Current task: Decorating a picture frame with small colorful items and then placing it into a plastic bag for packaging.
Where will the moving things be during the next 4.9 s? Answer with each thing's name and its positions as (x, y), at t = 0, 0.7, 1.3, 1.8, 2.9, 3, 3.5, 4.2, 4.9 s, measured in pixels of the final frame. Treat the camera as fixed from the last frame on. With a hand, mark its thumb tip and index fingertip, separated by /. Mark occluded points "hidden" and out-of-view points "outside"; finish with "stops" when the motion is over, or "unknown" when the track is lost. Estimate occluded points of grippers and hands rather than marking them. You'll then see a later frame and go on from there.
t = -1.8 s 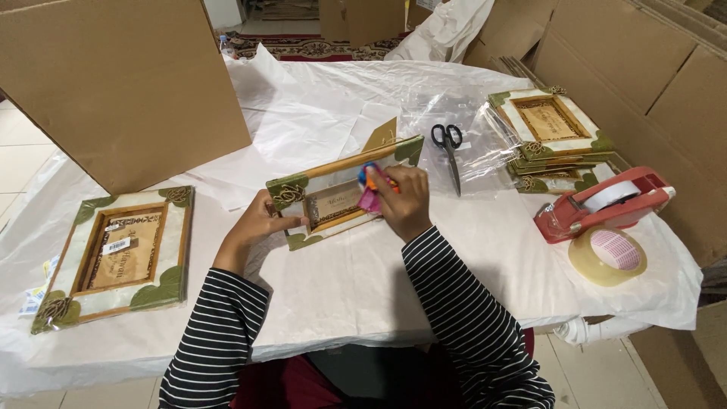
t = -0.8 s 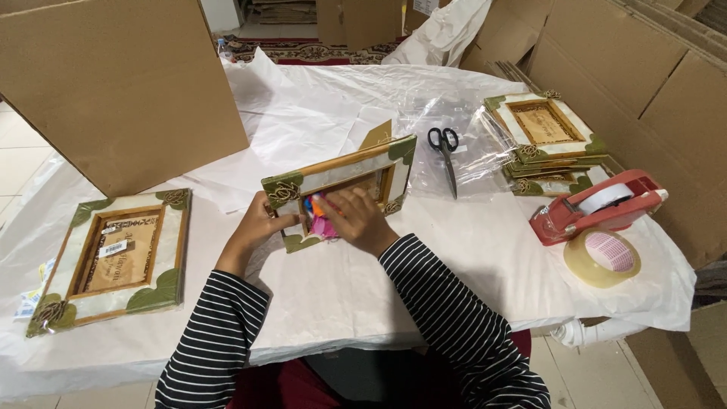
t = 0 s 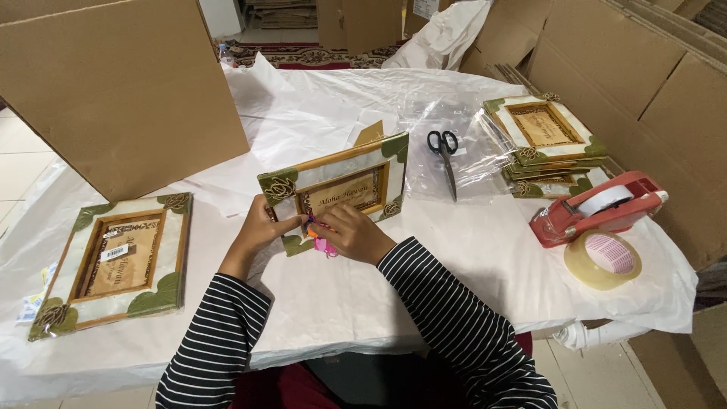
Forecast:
small multicolored cloth: (319, 234) (330, 228) (316, 215) (340, 200) (363, 199) (361, 204) (312, 225) (357, 206) (341, 219)
right hand: (318, 230)/(312, 227) (333, 224)/(326, 220) (320, 223)/(312, 222) (343, 199)/(340, 198) (368, 192)/(368, 196) (365, 197)/(365, 203) (316, 233)/(312, 231) (365, 205)/(361, 201) (345, 218)/(342, 218)

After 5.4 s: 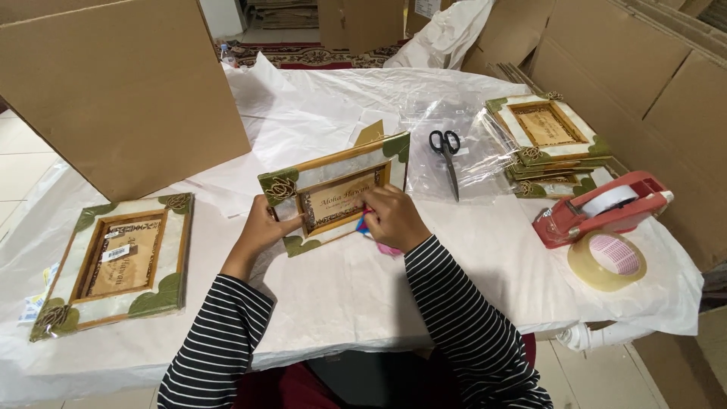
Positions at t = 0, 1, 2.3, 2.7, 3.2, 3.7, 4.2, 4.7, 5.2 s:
small multicolored cloth: (373, 229) (363, 224) hidden (373, 222) (370, 210) (371, 223) (370, 218) (340, 206) (386, 173)
right hand: (366, 208)/(364, 210) (357, 218)/(351, 218) (352, 218)/(353, 223) (357, 206)/(362, 200) (356, 206)/(355, 204) (348, 213)/(345, 205) (357, 206)/(367, 199) (344, 219)/(342, 224) (374, 192)/(373, 192)

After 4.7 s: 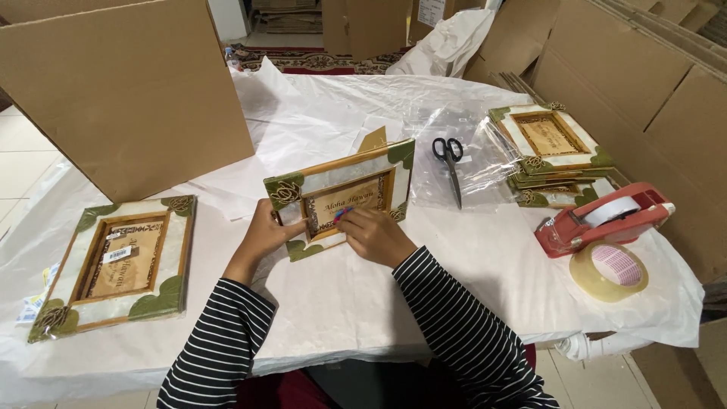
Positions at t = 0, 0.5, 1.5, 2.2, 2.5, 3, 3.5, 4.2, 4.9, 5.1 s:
white picture frame with green corners: (341, 199) (341, 199) (338, 198) (339, 199) (338, 199) (334, 197) (335, 195) (336, 198) (364, 242) (364, 239)
small multicolored cloth: (343, 215) (389, 182) (371, 196) (517, 190) (511, 211) stops
black scissors: (451, 165) (451, 165) (451, 165) (451, 165) (451, 165) (447, 160) (449, 159) (440, 152) (461, 142) (464, 124)
clear plastic bag: hidden hidden hidden hidden hidden hidden (448, 153) (450, 153) (441, 146) (435, 144)
left hand: (317, 222)/(308, 216) (318, 220)/(309, 216) (315, 221)/(306, 215) (314, 219)/(304, 218) (315, 219)/(305, 217) (309, 218)/(301, 212) (310, 218)/(301, 212) (311, 221)/(306, 215) (312, 258)/(327, 232) (311, 260)/(326, 233)
right hand: (345, 226)/(343, 231) (375, 199)/(374, 199) (360, 216)/(353, 219) (480, 174)/(479, 173) (492, 184)/(500, 181) (445, 187)/(459, 176) (453, 178)/(457, 177) (416, 187)/(441, 181) (451, 172)/(451, 176) (451, 150)/(453, 162)

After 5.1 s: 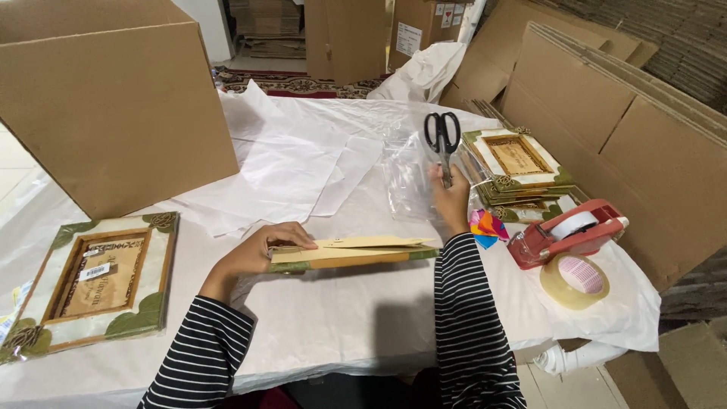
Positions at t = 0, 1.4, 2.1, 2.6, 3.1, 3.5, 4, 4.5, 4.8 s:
white picture frame with green corners: (352, 254) (351, 238) (350, 249) (320, 220) (330, 238) (340, 249) stops
black scissors: (444, 147) (426, 182) stops
clear plastic bag: (418, 165) (338, 204) (330, 206) (416, 103) (394, 112) (342, 157) (339, 177) (327, 177) (330, 180)
left hand: (299, 276)/(315, 249) (294, 267)/(287, 178) (301, 263)/(297, 187) (290, 203)/(275, 223) (310, 221)/(300, 232) (312, 228)/(287, 253) (326, 244)/(300, 186) (332, 249)/(314, 197) (302, 218)/(304, 210)
right hand: (433, 171)/(435, 181) (425, 200)/(435, 200) (354, 233)/(343, 229) (442, 165)/(443, 157) (426, 169)/(426, 159) (386, 187)/(388, 171) (373, 194)/(384, 170) (361, 198)/(367, 175) (368, 200)/(368, 181)

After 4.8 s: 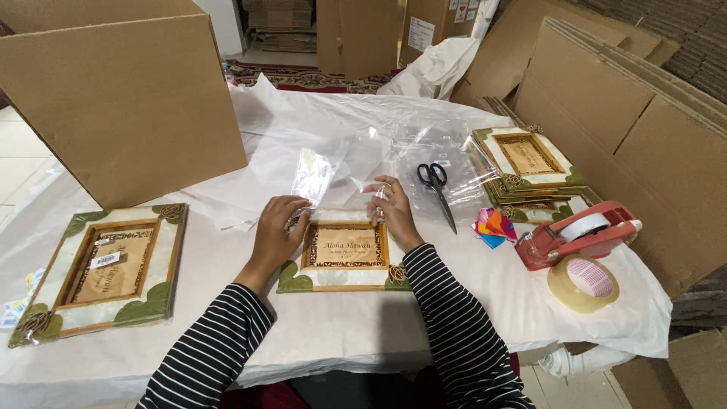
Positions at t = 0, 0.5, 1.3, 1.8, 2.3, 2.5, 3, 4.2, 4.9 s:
clear plastic bag: (337, 176) (337, 180) (324, 182) (322, 183) (323, 182) (322, 182) (321, 183) (309, 179) (306, 179)
left hand: (308, 214)/(311, 206) (323, 221)/(322, 206) (303, 210)/(300, 200) (290, 206)/(296, 196) (285, 215)/(297, 200) (288, 214)/(297, 198) (299, 209)/(296, 201) (278, 189)/(275, 189) (277, 189)/(274, 189)
right hand: (375, 198)/(376, 178) (357, 222)/(372, 182) (356, 219)/(365, 187) (358, 219)/(362, 188) (361, 216)/(364, 189) (367, 209)/(365, 191) (361, 203)/(363, 197) (363, 229)/(369, 207) (370, 241)/(384, 227)

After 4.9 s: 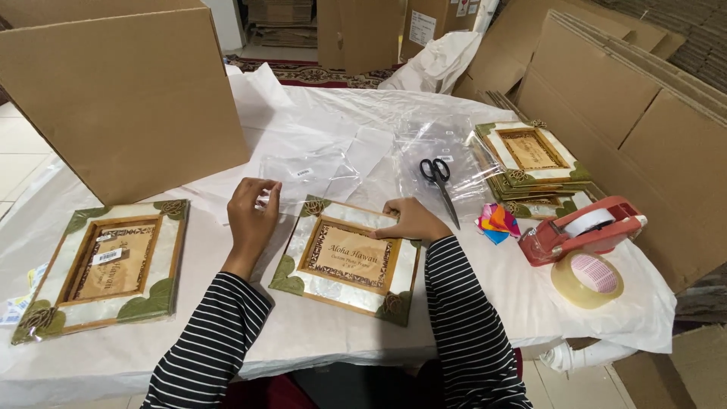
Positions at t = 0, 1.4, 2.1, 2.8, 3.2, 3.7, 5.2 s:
white picture frame with green corners: (349, 258) (369, 230) (366, 233) (364, 235) (364, 246) stops
left hand: (280, 186)/(276, 186) (297, 200)/(293, 198) (297, 202)/(292, 194) (293, 211)/(293, 200) (290, 218)/(295, 202) (286, 218)/(295, 202) (281, 221)/(290, 199)
right hand: (373, 238)/(387, 224) (397, 217)/(405, 226) (388, 223)/(399, 235) (388, 227)/(396, 237) (388, 234)/(397, 244) (387, 239)/(399, 252) (386, 235)/(397, 244)

